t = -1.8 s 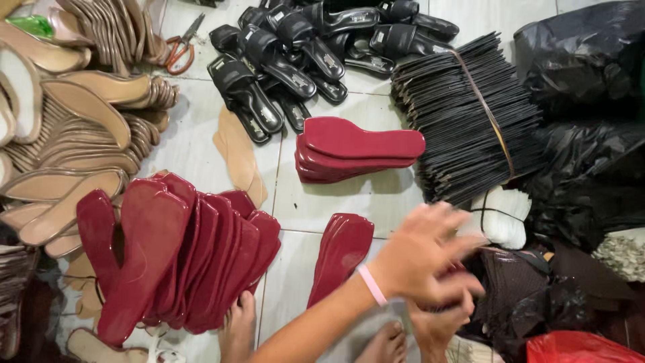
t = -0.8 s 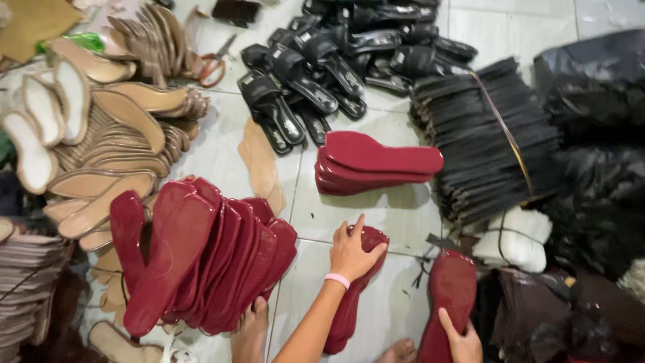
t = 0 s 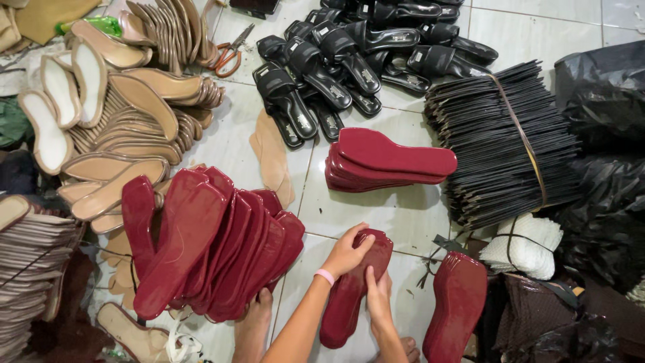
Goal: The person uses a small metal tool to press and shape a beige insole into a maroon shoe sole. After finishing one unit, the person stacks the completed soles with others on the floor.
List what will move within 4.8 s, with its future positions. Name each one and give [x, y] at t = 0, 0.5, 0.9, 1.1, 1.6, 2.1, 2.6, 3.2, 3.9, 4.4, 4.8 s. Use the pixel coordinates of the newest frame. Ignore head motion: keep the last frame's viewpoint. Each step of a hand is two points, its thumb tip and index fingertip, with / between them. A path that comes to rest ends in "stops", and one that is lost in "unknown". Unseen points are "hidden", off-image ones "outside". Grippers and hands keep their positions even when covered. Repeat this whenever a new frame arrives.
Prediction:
stack of maroon soles: [353, 289] [357, 290] [343, 271] [339, 255] [342, 254] [342, 254] [342, 254] [341, 270] [344, 261] stops
small bunch of maroon soles: [395, 153] [395, 153] [395, 153] [395, 153] [395, 153] [402, 165] [398, 245] [345, 256] hidden hidden hidden
small bunch of maroon soles: hidden hidden hidden hidden hidden hidden [393, 169] [393, 169] [393, 169] [395, 163] [487, 193]
left hand: [369, 238]/[365, 226] [353, 245]/[351, 237] [348, 238]/[334, 224] [345, 227]/[325, 211] [392, 262]/[389, 249] [377, 260]/[377, 253] [406, 271]/[391, 254] [342, 258]/[326, 235] [365, 266]/[358, 212] [368, 262]/[360, 213] [379, 265]/[358, 212]
right hand: [371, 269]/[374, 258] [367, 284]/[370, 277] [345, 270]/[350, 262] [341, 262]/[343, 250] [407, 198]/[414, 134] [409, 190]/[411, 159] [389, 305]/[407, 267] [347, 277]/[360, 254] [403, 200]/[403, 146] [401, 188]/[415, 163] [464, 227]/[489, 207]

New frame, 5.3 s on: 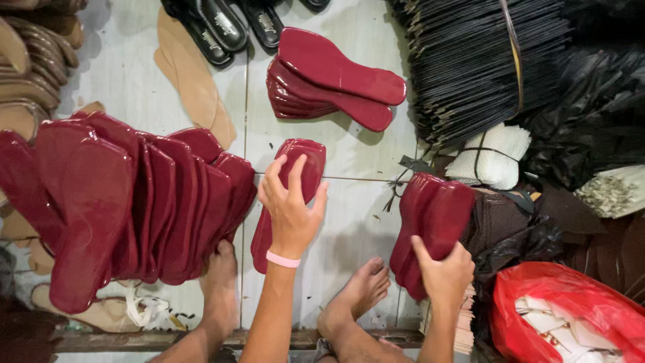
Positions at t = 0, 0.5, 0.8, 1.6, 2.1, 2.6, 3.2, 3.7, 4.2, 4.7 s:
stack of maroon soles: [333, 89] [333, 89] [333, 89] [333, 89] [333, 89] [306, 91] [362, 186] [377, 208] [374, 206] [383, 206]
maroon sole: [341, 67] [341, 67] [305, 77] [485, 238] [439, 232] hidden hidden hidden hidden hidden
maroon sole: hidden hidden hidden hidden hidden hidden hidden [380, 206] [396, 217] [389, 202]
left hand: [324, 186]/[302, 158] [313, 192]/[299, 170] [300, 194]/[290, 177] [349, 205]/[342, 186] [273, 208]/[249, 181] [261, 206]/[247, 187] [351, 223]/[349, 208] [358, 227]/[354, 215] [364, 234]/[352, 212] [369, 233]/[358, 216]
right hand: [414, 243]/[454, 243] [339, 134]/[374, 70] [336, 120]/[349, 82] [434, 255]/[480, 262] [343, 174]/[368, 116] [332, 117]/[339, 93] [357, 199]/[358, 201] [353, 231]/[384, 213] [379, 239]/[386, 226] [369, 232]/[388, 218]

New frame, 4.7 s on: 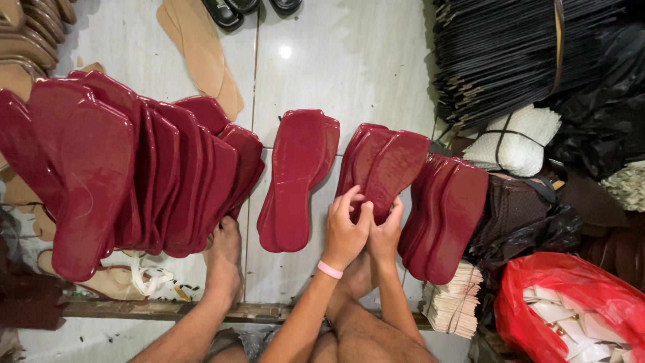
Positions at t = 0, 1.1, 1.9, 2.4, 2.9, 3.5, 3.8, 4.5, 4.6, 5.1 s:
stack of maroon soles: [365, 166] [365, 166] [365, 166] [365, 166] [365, 166] [365, 166] [365, 166] [365, 166] [365, 166] [362, 181]
maroon sole: [391, 176] [503, 227] [457, 226] [457, 226] [457, 226] [457, 226] [457, 226] hidden hidden hidden
maroon sole: hidden hidden [385, 176] [358, 179] [301, 161] hidden hidden hidden hidden hidden
maroon sole: hidden hidden hidden hidden [377, 174] [309, 169] [300, 165] stops
maroon sole: hidden hidden hidden hidden hidden [372, 173] [372, 177] [468, 207] [446, 221] [446, 221]
left hand: [368, 208]/[359, 190] [385, 203]/[363, 178] [298, 185]/[263, 164] [369, 202]/[335, 171] [303, 185]/[270, 158] [315, 188]/[283, 159] [302, 187]/[264, 160] [314, 205]/[262, 158] [319, 205]/[263, 157] [277, 187]/[248, 161]
right hand: [369, 207]/[389, 193] [479, 249]/[483, 242] [360, 211]/[401, 188] [348, 253]/[377, 203] [355, 207]/[389, 190] [351, 214]/[391, 185] [353, 203]/[390, 184] [443, 236]/[502, 238] [395, 237]/[443, 232] [344, 201]/[378, 182]

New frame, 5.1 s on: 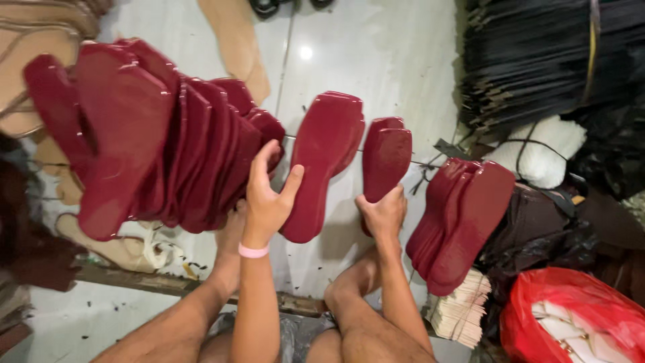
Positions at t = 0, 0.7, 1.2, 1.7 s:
stack of maroon soles: [321, 166] [303, 156] [296, 149] [280, 162]
stack of maroon soles: [385, 169] [252, 173] [274, 154] [254, 165]
left hand: [300, 170]/[273, 144] [300, 186]/[307, 151] [292, 187]/[278, 144] [263, 183]/[237, 131]
right hand: [360, 196]/[395, 180] [312, 192]/[327, 171] [309, 174]/[313, 160] [291, 176]/[307, 163]

